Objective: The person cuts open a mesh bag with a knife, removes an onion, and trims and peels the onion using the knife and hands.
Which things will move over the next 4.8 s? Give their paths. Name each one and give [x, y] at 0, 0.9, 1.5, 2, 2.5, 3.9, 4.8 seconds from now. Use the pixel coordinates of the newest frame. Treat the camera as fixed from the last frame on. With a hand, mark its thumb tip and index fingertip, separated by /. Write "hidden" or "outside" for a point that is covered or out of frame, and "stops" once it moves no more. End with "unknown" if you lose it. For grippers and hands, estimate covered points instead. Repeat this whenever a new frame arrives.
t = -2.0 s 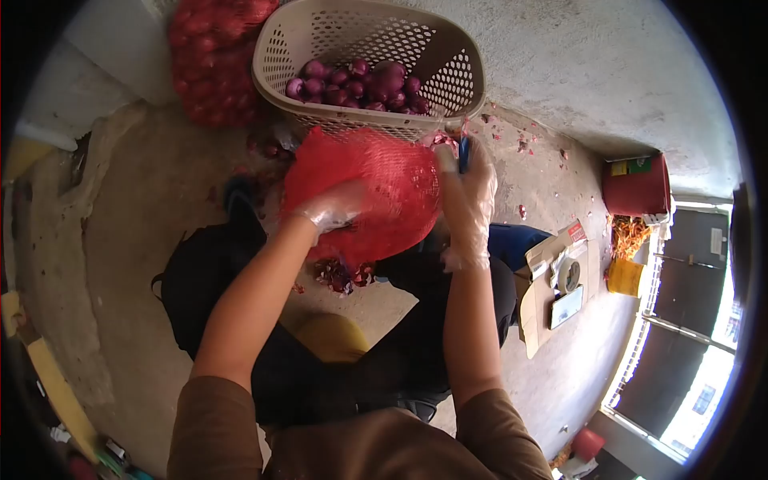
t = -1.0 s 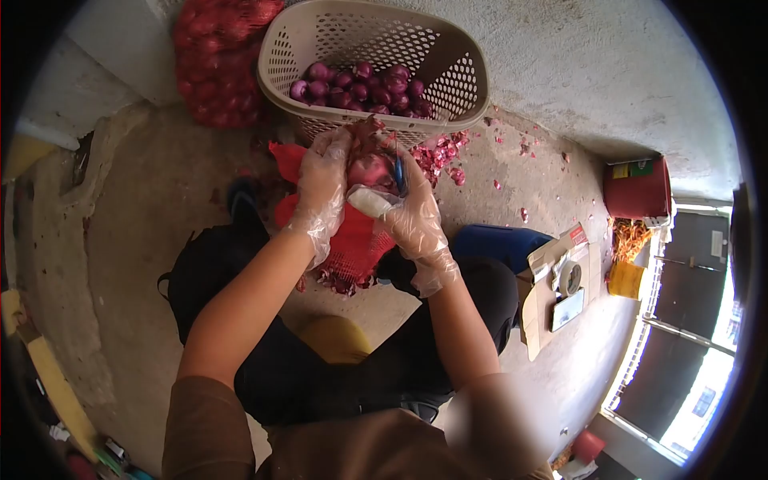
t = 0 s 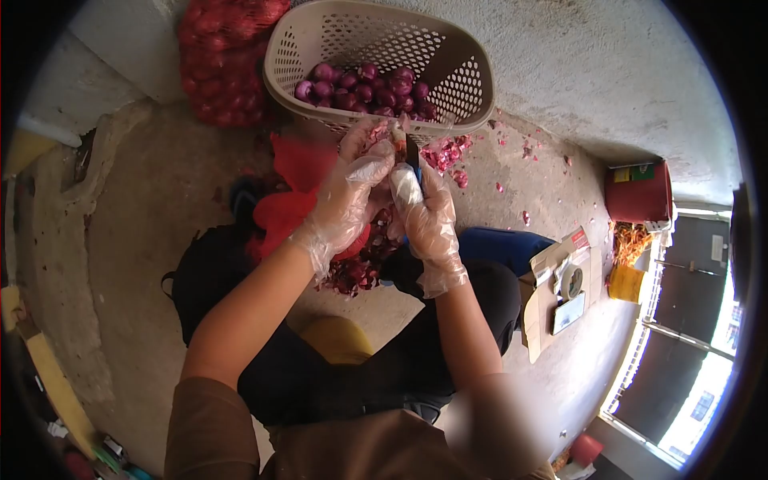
red onion: [379, 149] [378, 165] [376, 163] [371, 171] [375, 166] [376, 149] [364, 171]
blue-handled knife: [413, 158] [404, 163] [397, 163] [399, 164] [398, 171] [416, 168] [393, 181]
left hand: [385, 149]/[393, 124] [358, 134]/[387, 126] [363, 139]/[384, 131] [368, 128]/[388, 133] [366, 130]/[388, 140] [364, 130]/[383, 111] [356, 133]/[376, 130]
right hand: [395, 174]/[395, 151] [398, 185]/[408, 139] [389, 184]/[396, 137] [389, 182]/[396, 140] [395, 192]/[398, 138] [414, 181]/[416, 146] [383, 191]/[402, 139]

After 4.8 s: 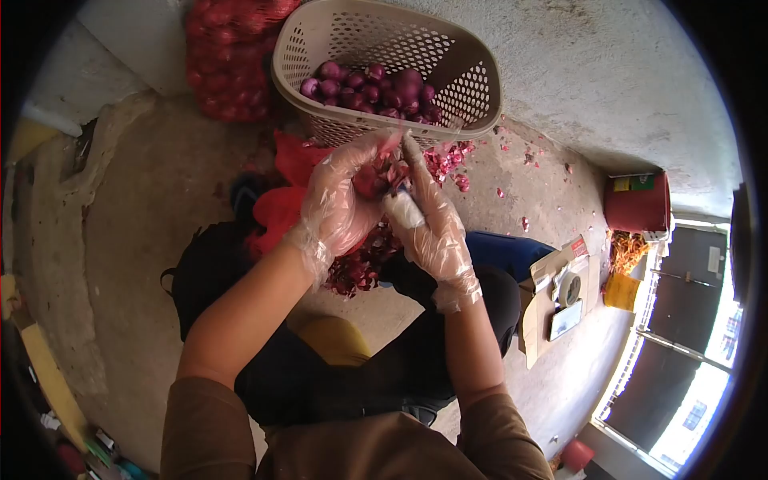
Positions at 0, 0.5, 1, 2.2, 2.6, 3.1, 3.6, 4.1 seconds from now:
red onion: [376, 174] [369, 171] [368, 158] [355, 140] [368, 143] [381, 156] [383, 158] [378, 167]
blue-handled knife: [403, 185] [416, 186] [401, 192] [414, 152] [391, 178] [402, 175] [399, 173] [392, 175]
left hand: [370, 135]/[389, 133] [364, 131]/[376, 134] [390, 162]/[386, 138] [336, 112]/[363, 101] [354, 121]/[367, 103] [368, 126]/[395, 110] [378, 143]/[391, 112] [364, 135]/[386, 127]
right hand: [393, 195]/[413, 143] [406, 201]/[436, 144] [392, 216]/[430, 137] [417, 191]/[417, 150] [393, 207]/[410, 151] [408, 205]/[410, 153] [404, 194]/[397, 161] [393, 196]/[394, 155]

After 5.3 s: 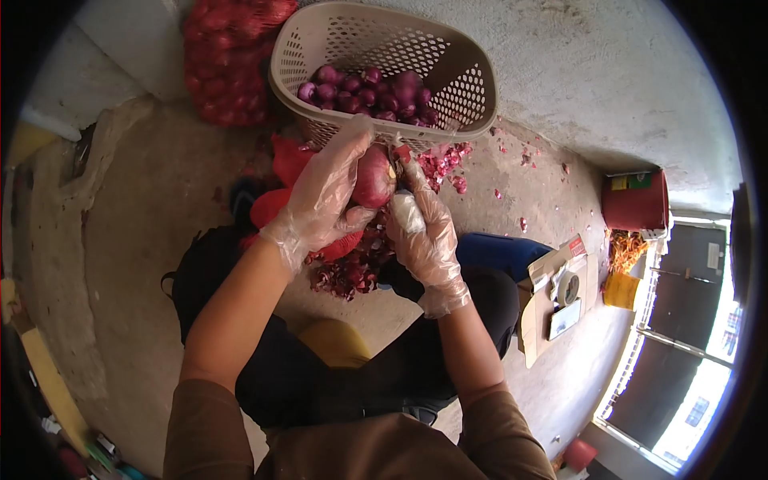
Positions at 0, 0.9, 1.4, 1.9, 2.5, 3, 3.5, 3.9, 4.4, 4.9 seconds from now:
red onion: [372, 176] [376, 149] [380, 146] [389, 143] [388, 146] [385, 147] [379, 153] [370, 151] [367, 149] [378, 141]
blue-handled knife: [398, 175] [413, 184] [422, 187] [417, 194] [401, 191] [405, 196] [403, 201] [406, 204] [409, 196] [410, 190]
left hand: [360, 131]/[378, 126] [355, 115]/[397, 116] [368, 135]/[390, 110] [380, 130]/[385, 102] [380, 132]/[376, 111] [372, 127]/[375, 118] [362, 127]/[383, 129] [351, 110]/[381, 131] [352, 110]/[382, 141] [360, 128]/[375, 116]
right hand: [395, 199]/[400, 159] [416, 196]/[439, 170] [415, 207]/[431, 144] [418, 206]/[408, 160] [399, 207]/[401, 164] [406, 212]/[404, 164] [406, 221]/[403, 167] [409, 227]/[399, 172] [413, 221]/[400, 172] [401, 210]/[416, 145]

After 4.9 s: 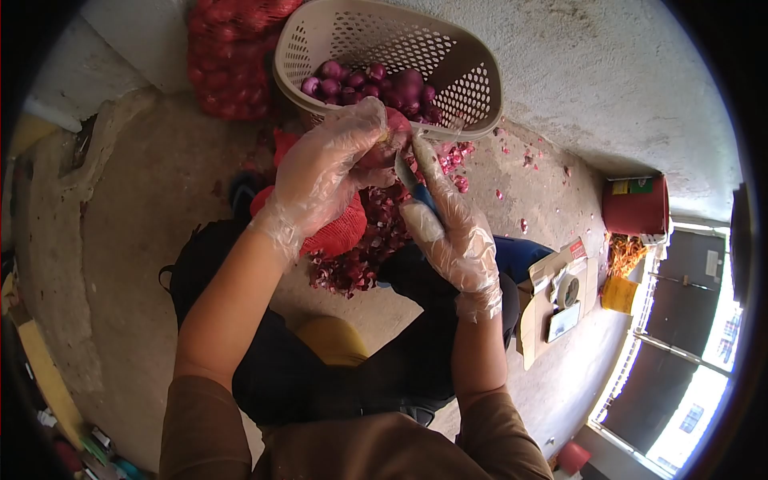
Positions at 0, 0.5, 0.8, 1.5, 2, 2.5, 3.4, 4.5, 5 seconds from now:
blue-handled knife: [416, 188] [413, 179] [415, 173] [409, 178] [421, 188] [412, 178] [415, 184] [422, 189] [422, 169]
left hand: [367, 123]/[382, 112] [372, 123]/[380, 110] [371, 121]/[377, 114] [390, 128]/[381, 121] [385, 125]/[378, 117] [391, 128]/[380, 123] [397, 133]/[379, 126] [399, 129]/[382, 117] [399, 137]/[383, 124]
right hand: [407, 208]/[423, 143] [414, 201]/[421, 141] [415, 201]/[415, 149] [410, 205]/[418, 142] [414, 202]/[436, 134] [411, 203]/[420, 140] [413, 206]/[423, 140] [413, 206]/[433, 136] [420, 194]/[426, 140]

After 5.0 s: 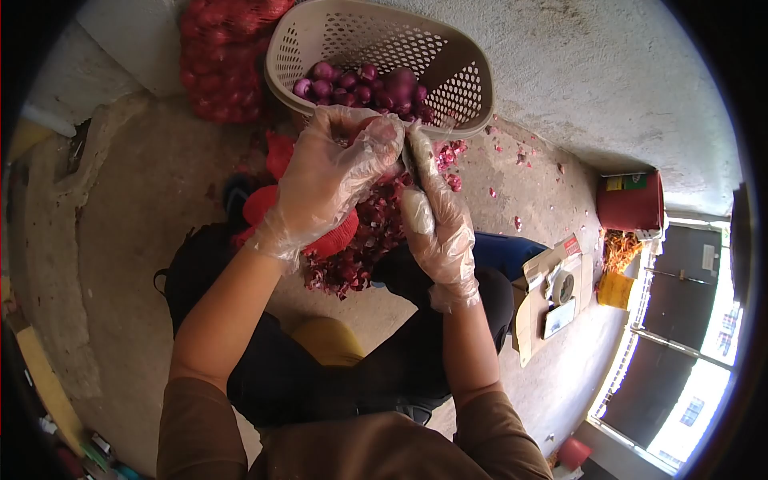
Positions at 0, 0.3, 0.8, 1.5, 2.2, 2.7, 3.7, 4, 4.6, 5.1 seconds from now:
red onion: [383, 148] [390, 147] [389, 147] [393, 144] [388, 150] [388, 150] [380, 164] [381, 159] [385, 161] [385, 153]
blue-handled knife: [412, 168] [435, 162] [417, 169] [421, 184] [427, 197] [428, 197] [406, 176] [426, 169] [412, 170] [411, 189]
left hand: [387, 136]/[371, 124] [379, 124]/[369, 122] [390, 135]/[374, 122] [377, 128]/[375, 119] [364, 111]/[391, 109] [359, 116]/[385, 109] [376, 137]/[392, 130] [369, 122]/[387, 126] [380, 139]/[395, 126] [373, 130]/[393, 117]
right hand: [410, 193]/[416, 139] [424, 187]/[439, 133] [410, 195]/[427, 131] [411, 207]/[446, 129] [412, 211]/[440, 131] [410, 206]/[434, 136] [407, 200]/[409, 142] [412, 196]/[421, 136] [406, 193]/[420, 135] [397, 202]/[421, 131]

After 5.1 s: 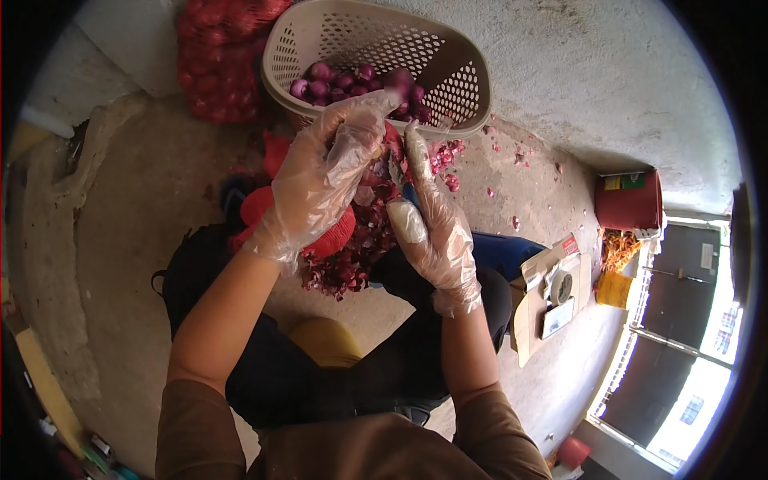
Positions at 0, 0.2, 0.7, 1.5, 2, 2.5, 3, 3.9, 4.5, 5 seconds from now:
red onion: [380, 154] [377, 154] [373, 147] [364, 152] [374, 163] [380, 164] [374, 157] [373, 153] [378, 151] [381, 151]
blue-handled knife: [407, 190] [401, 178] [428, 163] [402, 197] [405, 192] [417, 172] [417, 197] [412, 197] [413, 198] [420, 199]
left hand: [369, 130]/[388, 117] [369, 126]/[388, 117] [346, 115]/[374, 104] [341, 102]/[384, 114] [347, 114]/[392, 115] [354, 115]/[405, 120] [345, 115]/[391, 118] [351, 114]/[377, 117] [348, 130]/[377, 119] [350, 127]/[375, 115]
right hand: [393, 203]/[417, 131] [395, 202]/[409, 135] [420, 188]/[427, 137] [392, 213]/[414, 138] [395, 207]/[415, 136] [410, 194]/[427, 128] [400, 212]/[427, 138] stops

